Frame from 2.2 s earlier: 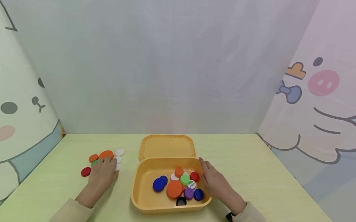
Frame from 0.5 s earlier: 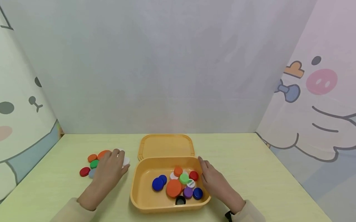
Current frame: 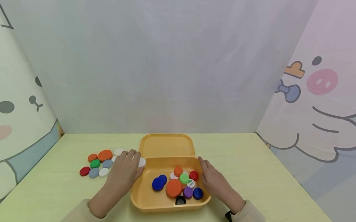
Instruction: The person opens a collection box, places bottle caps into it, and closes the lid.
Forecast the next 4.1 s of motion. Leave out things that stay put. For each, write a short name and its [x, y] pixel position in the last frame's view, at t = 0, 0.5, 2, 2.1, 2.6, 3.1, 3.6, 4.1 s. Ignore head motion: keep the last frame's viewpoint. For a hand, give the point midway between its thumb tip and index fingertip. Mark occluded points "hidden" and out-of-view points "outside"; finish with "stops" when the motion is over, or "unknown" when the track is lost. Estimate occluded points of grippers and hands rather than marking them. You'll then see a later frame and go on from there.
white bottle cap: [142, 162] [156, 172] hidden hidden [153, 178] stops
left hand: [140, 164] [154, 176] [151, 179] [151, 179] [151, 176] [135, 165] [113, 166] [103, 173]

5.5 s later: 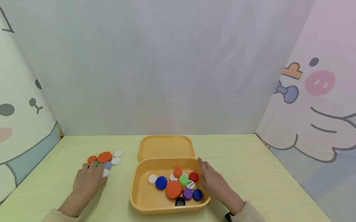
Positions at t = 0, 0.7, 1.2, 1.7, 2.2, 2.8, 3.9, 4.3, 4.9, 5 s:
white bottle cap: [105, 173] [119, 164] [139, 166] [154, 180] [153, 188] stops
left hand: [100, 177] [115, 169] [136, 169] [151, 185] [150, 191] [150, 192] [138, 172] [119, 167] [95, 174] [93, 174]

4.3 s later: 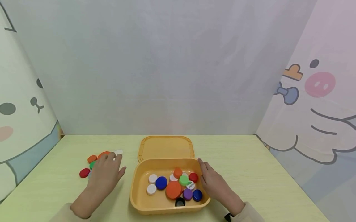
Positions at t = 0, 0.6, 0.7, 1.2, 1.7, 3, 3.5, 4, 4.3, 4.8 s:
gray-blue bottle cap: [91, 175] [93, 174] [93, 174] [95, 174] [95, 174] [128, 164] [149, 176] [157, 191] [159, 193] [160, 194]
left hand: [120, 167] [95, 174] [93, 174] [89, 177] [89, 178] [125, 168] [148, 180] [156, 193] [158, 196] [159, 199]

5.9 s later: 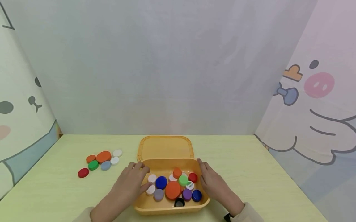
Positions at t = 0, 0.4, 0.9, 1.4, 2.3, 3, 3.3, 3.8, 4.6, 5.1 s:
red bottle cap: [83, 173] [83, 173] [83, 173] [83, 173] [85, 172] [90, 167] [104, 164] [126, 165] [148, 175] [150, 178]
left hand: [149, 183] [130, 172] [104, 167] [85, 171] [79, 178] [85, 172] [99, 169] [123, 169] [147, 180] [148, 184]

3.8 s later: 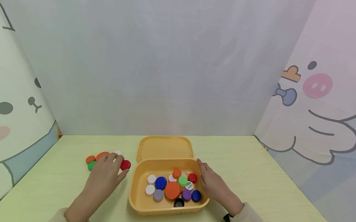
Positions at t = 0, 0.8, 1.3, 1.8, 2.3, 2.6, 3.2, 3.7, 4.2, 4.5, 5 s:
red bottle cap: [125, 165] [148, 175] [150, 178] [150, 180] [149, 181] [149, 181] hidden hidden [144, 183] stops
left hand: [122, 169] [146, 181] [148, 184] [148, 185] [146, 186] [146, 186] [146, 186] [147, 186] [145, 180] [136, 172] [119, 168]

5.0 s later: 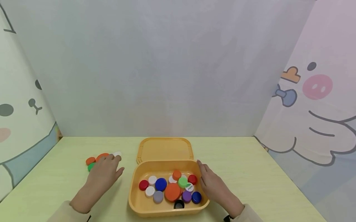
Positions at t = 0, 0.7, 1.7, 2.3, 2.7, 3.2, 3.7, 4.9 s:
gray-blue bottle cap: [105, 167] [105, 167] [108, 167] [107, 168] [110, 166] [122, 164] [138, 167] [155, 178]
left hand: [119, 169] [102, 171] [100, 172] [100, 173] [104, 172] [119, 168] [136, 169] [152, 182]

